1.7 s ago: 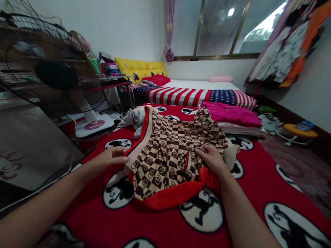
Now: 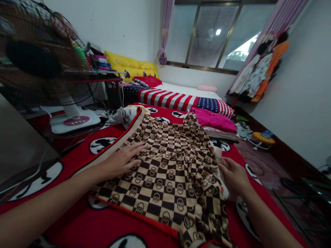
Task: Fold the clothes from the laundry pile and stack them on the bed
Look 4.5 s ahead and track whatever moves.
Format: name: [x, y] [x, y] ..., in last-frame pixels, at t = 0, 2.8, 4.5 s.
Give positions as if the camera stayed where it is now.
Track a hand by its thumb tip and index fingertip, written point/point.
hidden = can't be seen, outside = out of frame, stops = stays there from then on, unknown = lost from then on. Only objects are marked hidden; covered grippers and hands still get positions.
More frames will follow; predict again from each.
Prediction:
red and brown checkered top: [163, 172] [173, 159] [169, 173]
left hand: [139, 159]/[144, 147] [119, 127]/[119, 126] [135, 166]/[139, 164]
right hand: [219, 163]/[219, 158] [241, 181]/[236, 177] [228, 190]/[224, 188]

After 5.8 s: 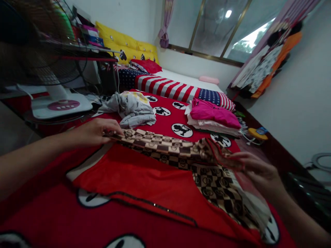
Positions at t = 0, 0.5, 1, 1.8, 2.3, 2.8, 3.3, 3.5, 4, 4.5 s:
red and brown checkered top: [165, 172] [169, 178] [165, 178] [160, 178] [159, 180] [163, 179] [168, 175] [170, 174] stops
left hand: [115, 138]/[123, 136] [168, 166]/[173, 165] [189, 158]/[193, 158] [189, 156]/[190, 153] [184, 152]/[188, 146] [185, 166]/[191, 162] [115, 152]/[128, 142] [106, 149]/[119, 143] [109, 160]/[108, 160] [110, 155]/[92, 157]
right hand: [238, 163]/[234, 162] [211, 185]/[208, 170] [223, 172]/[216, 169] [222, 149]/[223, 155] [228, 154]/[229, 156] [215, 179]/[212, 163] [211, 202]/[199, 187] [214, 203]/[197, 186] [218, 199]/[208, 191] [204, 200]/[200, 193]

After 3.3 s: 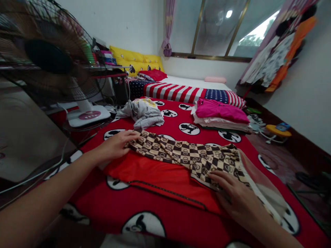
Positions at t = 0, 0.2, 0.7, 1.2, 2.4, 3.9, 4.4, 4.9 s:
red and brown checkered top: [178, 169] [180, 167] [180, 168] [182, 168] [225, 181] hidden hidden [221, 107]
left hand: [132, 148]/[142, 140] [125, 146]/[135, 141] [128, 153]/[127, 155] [128, 151]/[114, 154] [193, 158]/[192, 152] [186, 148]/[186, 145] [187, 149]/[187, 146] [188, 148]/[188, 147]
right hand: [219, 190]/[207, 177] [223, 192]/[206, 177] [225, 187]/[216, 180] [212, 188]/[209, 183] unknown

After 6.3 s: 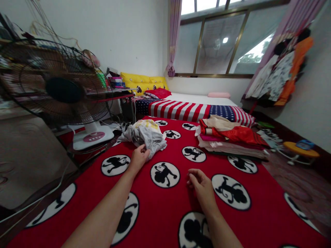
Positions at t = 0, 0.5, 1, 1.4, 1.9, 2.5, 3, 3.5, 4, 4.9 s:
light grey shirt: [145, 138] [177, 171] [184, 167] [178, 182] [195, 157] [194, 155] [189, 188] [212, 167] [210, 165] [208, 179]
left hand: [151, 150]/[150, 146] [188, 187]/[193, 182] [146, 161]/[153, 149] [140, 150]/[137, 139] [152, 149]/[148, 141] [166, 161]/[165, 158] [166, 158]/[159, 148] [168, 162]/[162, 150] [167, 160]/[162, 151] [174, 168]/[169, 174]
right hand: [189, 172]/[188, 172] [215, 168]/[216, 165] [202, 175]/[203, 168] [206, 197]/[210, 207] [222, 167]/[230, 163] [200, 175]/[195, 169] [211, 214]/[207, 221] [255, 174]/[265, 168] [208, 177]/[207, 169] [230, 168]/[237, 162]

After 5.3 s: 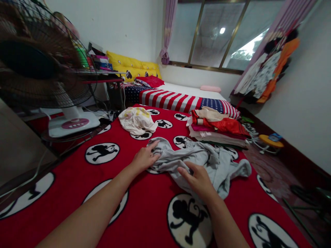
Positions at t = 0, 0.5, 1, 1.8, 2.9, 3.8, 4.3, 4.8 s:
light grey shirt: [197, 164] [194, 166] [194, 169] [190, 167] [176, 159] [176, 158] [178, 156] [182, 162]
left hand: [159, 155]/[160, 142] [157, 158]/[159, 157] [150, 157]/[152, 153] [168, 159]/[168, 140] [130, 136]/[130, 132] [133, 137]/[131, 129] [132, 137]/[130, 129] [145, 140]/[145, 130]
right hand: [179, 167]/[180, 168] [199, 159]/[210, 148] [244, 157]/[243, 158] [177, 174]/[179, 166] [202, 163]/[206, 155] [205, 157]/[205, 153] [242, 163]/[240, 160] [223, 158]/[228, 151]

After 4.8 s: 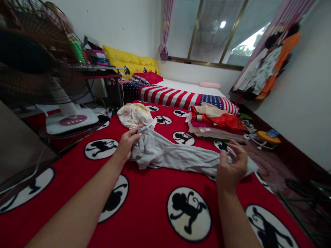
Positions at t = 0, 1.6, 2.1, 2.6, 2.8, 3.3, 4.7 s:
light grey shirt: [181, 156] [183, 168] [172, 176] [171, 180] [172, 184] [174, 164] [176, 144]
left hand: [144, 135]/[144, 126] [127, 133]/[130, 130] [139, 127]/[143, 123] [137, 128]/[145, 128] [150, 150]/[153, 142] unknown

